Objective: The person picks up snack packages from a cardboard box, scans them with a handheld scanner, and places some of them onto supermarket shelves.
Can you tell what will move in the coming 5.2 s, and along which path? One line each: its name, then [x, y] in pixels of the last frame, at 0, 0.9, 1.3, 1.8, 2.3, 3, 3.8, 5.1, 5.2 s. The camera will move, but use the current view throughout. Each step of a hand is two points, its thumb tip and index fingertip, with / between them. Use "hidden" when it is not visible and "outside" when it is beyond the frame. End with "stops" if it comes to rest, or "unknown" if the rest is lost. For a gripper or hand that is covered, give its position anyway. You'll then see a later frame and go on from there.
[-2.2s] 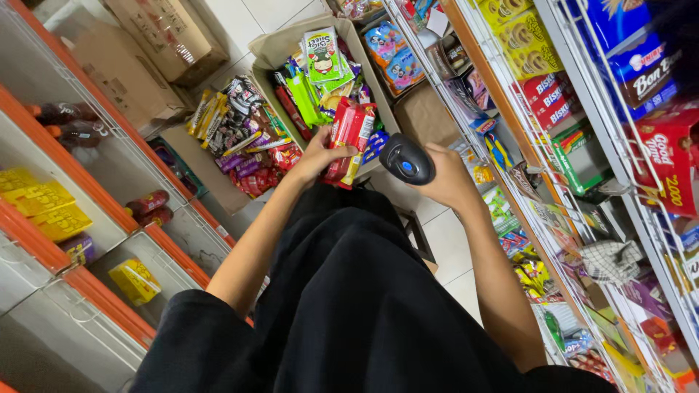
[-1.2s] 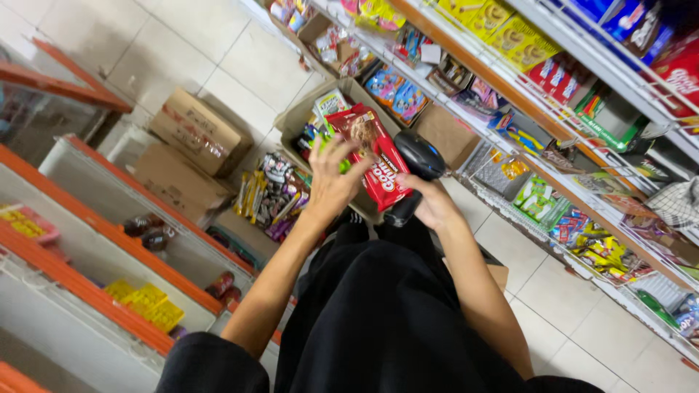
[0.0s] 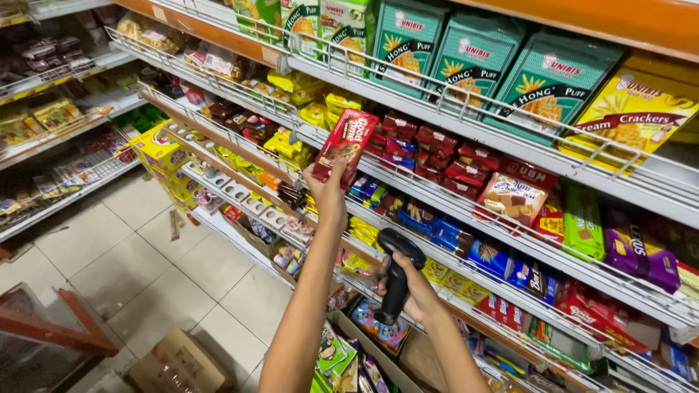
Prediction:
red Good Time cookie pack: [345, 147] [354, 134] [348, 133] [353, 130] [357, 123] hidden hidden hidden hidden
black handheld barcode scanner: [398, 265] [405, 265] [408, 266] [410, 268] [416, 272] [411, 339] outside outside outside
left hand: [339, 160]/[323, 160] [346, 141]/[335, 145] [335, 138]/[325, 144] [342, 128]/[335, 136] [358, 125]/[337, 130] [372, 337]/[389, 341] outside outside outside
right hand: [398, 253]/[387, 266] [404, 253]/[395, 266] [408, 254]/[399, 267] [408, 255]/[401, 269] [414, 259]/[406, 272] [403, 341]/[394, 339] outside outside outside

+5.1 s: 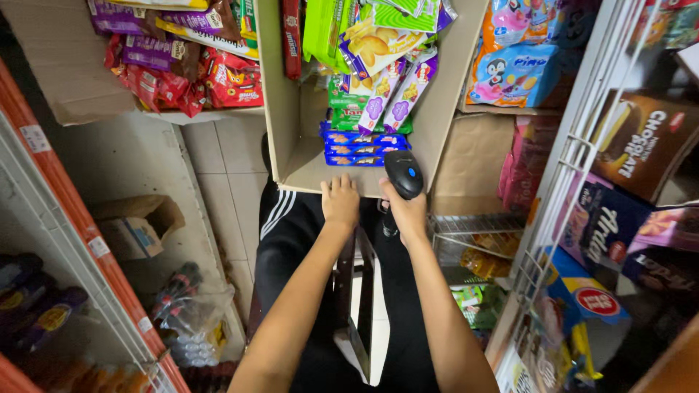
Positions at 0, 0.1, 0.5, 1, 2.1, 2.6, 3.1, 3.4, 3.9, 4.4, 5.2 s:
black handheld barcode scanner: [402, 178] [397, 172] [394, 133] [395, 204] [384, 188] [381, 185] [385, 182] [379, 184] [383, 186] [407, 183] [397, 209]
left hand: [350, 202]/[350, 187] [349, 193]/[348, 184] [347, 189]/[348, 187] [337, 183]/[344, 162] [344, 182]/[345, 181] [344, 205]/[346, 200] outside/[314, 379] outside outside [373, 163]/[367, 140] [368, 132]/[351, 120]
right hand: [383, 182]/[385, 182] [378, 176]/[390, 174] [374, 147]/[395, 129] [376, 220]/[391, 208] [372, 209]/[392, 185] [372, 211]/[393, 191] [378, 209]/[398, 188] [372, 210]/[393, 186] [377, 213]/[395, 193] [392, 205]/[409, 191] [386, 231]/[401, 215]

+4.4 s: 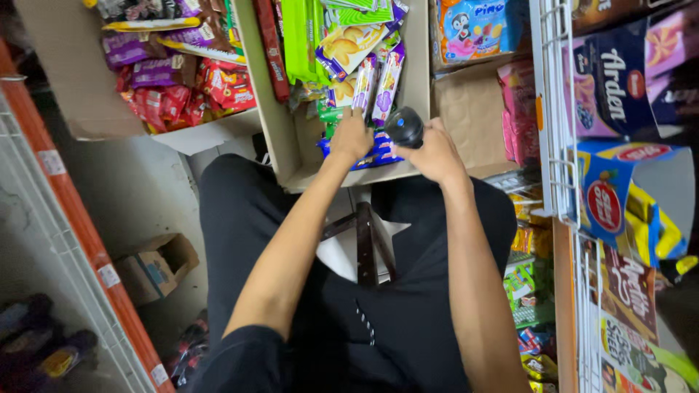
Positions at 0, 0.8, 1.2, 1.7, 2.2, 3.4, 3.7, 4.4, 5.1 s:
black handheld barcode scanner: [404, 128] [400, 158] [395, 183] [432, 200] [510, 327] outside outside outside outside
purple and white biscuit packs: [364, 85] [356, 92] [356, 108] [373, 195] [451, 314] outside outside outside outside
left hand: [369, 132]/[358, 112] [361, 120]/[343, 114] [355, 131]/[347, 124] [362, 230]/[349, 182] [452, 357]/[463, 304] outside outside outside outside
right hand: [394, 153]/[408, 139] [395, 182]/[407, 165] [387, 205]/[397, 189] [421, 191]/[416, 172] [488, 334]/[491, 303] outside outside outside outside

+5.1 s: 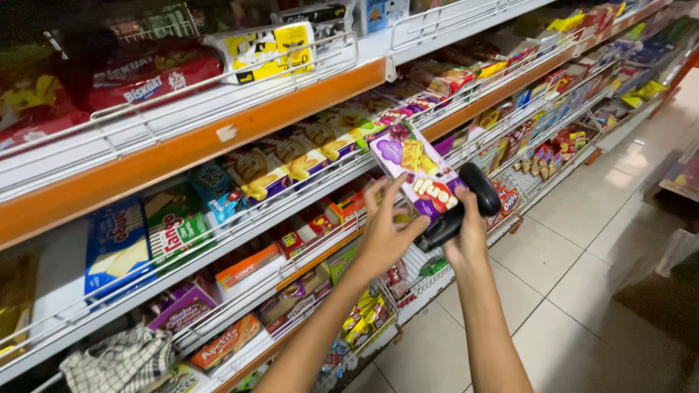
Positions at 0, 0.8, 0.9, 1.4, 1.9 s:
black handheld barcode scanner: [467, 202] [464, 107] [459, 105] [296, 314] outside
purple and white biscuit packs: [417, 175] [434, 100] [428, 98] hidden hidden
left hand: [423, 222]/[397, 174] [433, 135]/[435, 118] [417, 148]/[422, 133] [235, 343]/[242, 332] outside
right hand: [459, 189]/[457, 180] [453, 97]/[454, 98] [448, 100]/[449, 100] [278, 331]/[274, 307] outside

